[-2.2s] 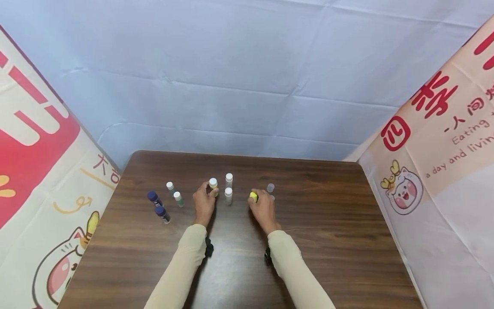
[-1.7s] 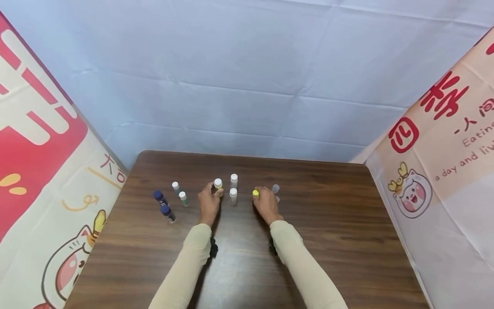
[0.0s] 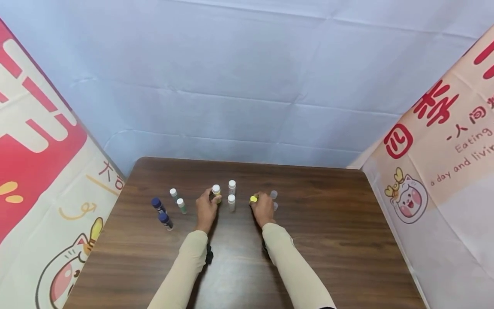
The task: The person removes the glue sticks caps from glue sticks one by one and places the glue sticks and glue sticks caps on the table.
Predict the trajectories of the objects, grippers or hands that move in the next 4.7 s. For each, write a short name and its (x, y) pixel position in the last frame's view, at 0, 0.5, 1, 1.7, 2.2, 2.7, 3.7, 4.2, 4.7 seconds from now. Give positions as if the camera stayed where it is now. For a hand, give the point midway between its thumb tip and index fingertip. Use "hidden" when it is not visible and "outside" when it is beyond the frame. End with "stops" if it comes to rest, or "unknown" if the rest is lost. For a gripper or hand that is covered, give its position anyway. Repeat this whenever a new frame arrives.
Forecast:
dark blue glue stick: (168, 224) (168, 224) (168, 224) (168, 224) (168, 224) (168, 224) (169, 225) (183, 224) (199, 223)
dark blue cap: (164, 217) (164, 217) (164, 217) (164, 217) (164, 217) (164, 217) (169, 217) (183, 215) (200, 213)
left hand: (224, 192) (224, 192) (224, 192) (210, 199) (168, 208) (164, 215) (178, 219) (193, 218) (208, 218)

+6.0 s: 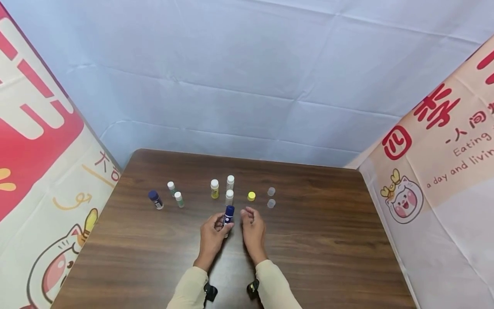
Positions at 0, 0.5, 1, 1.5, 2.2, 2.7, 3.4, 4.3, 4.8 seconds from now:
dark blue glue stick: (228, 220) (232, 225) (231, 225) (231, 225) (234, 223) (233, 227) (232, 230) (230, 220) (227, 216)
dark blue cap: (230, 210) (239, 217) (238, 218) (238, 218) (242, 216) (243, 212) (243, 211) (250, 208) (251, 211)

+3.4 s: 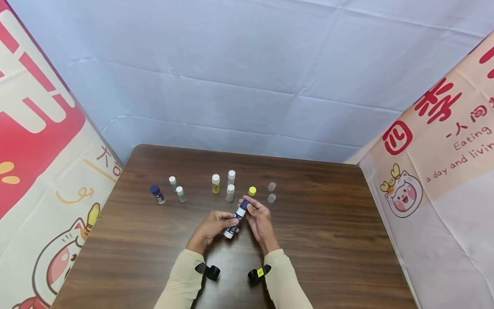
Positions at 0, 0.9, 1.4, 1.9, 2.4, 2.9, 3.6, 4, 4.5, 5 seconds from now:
dark blue glue stick: (234, 224) (232, 215) (228, 211) stops
left hand: (244, 220) (239, 212) (236, 209) (236, 207) stops
right hand: (251, 200) (258, 200) (258, 204) (258, 203) (257, 204) (256, 206) stops

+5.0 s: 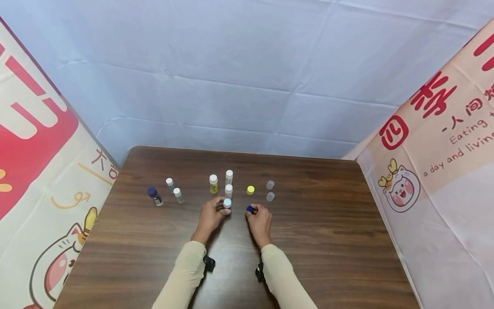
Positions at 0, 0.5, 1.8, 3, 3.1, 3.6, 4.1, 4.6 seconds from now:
left hand: (235, 205) (235, 205) (235, 203) (203, 205) (196, 203) (180, 197) (181, 191) (184, 191)

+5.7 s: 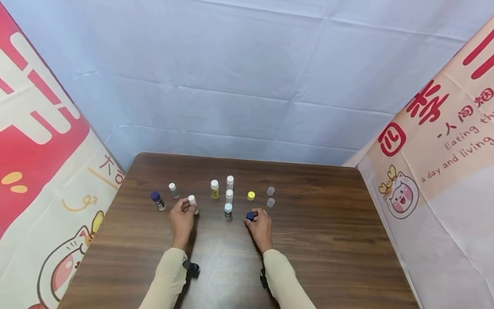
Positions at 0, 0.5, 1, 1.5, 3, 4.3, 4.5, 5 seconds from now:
green and white glue stick: (194, 208) (202, 214) (210, 220) (215, 226) (228, 233) (229, 234) (226, 233) (225, 230)
white cap: (191, 199) (199, 204) (208, 209) (214, 216) (232, 223) (238, 225) (244, 223) (251, 226)
left hand: (200, 202) (207, 207) (215, 213) (220, 220) (236, 227) (237, 231) (236, 229) (233, 226)
right hand: (254, 216) (256, 215) (258, 214) (251, 219) (238, 224) (243, 224) (249, 222) (256, 225)

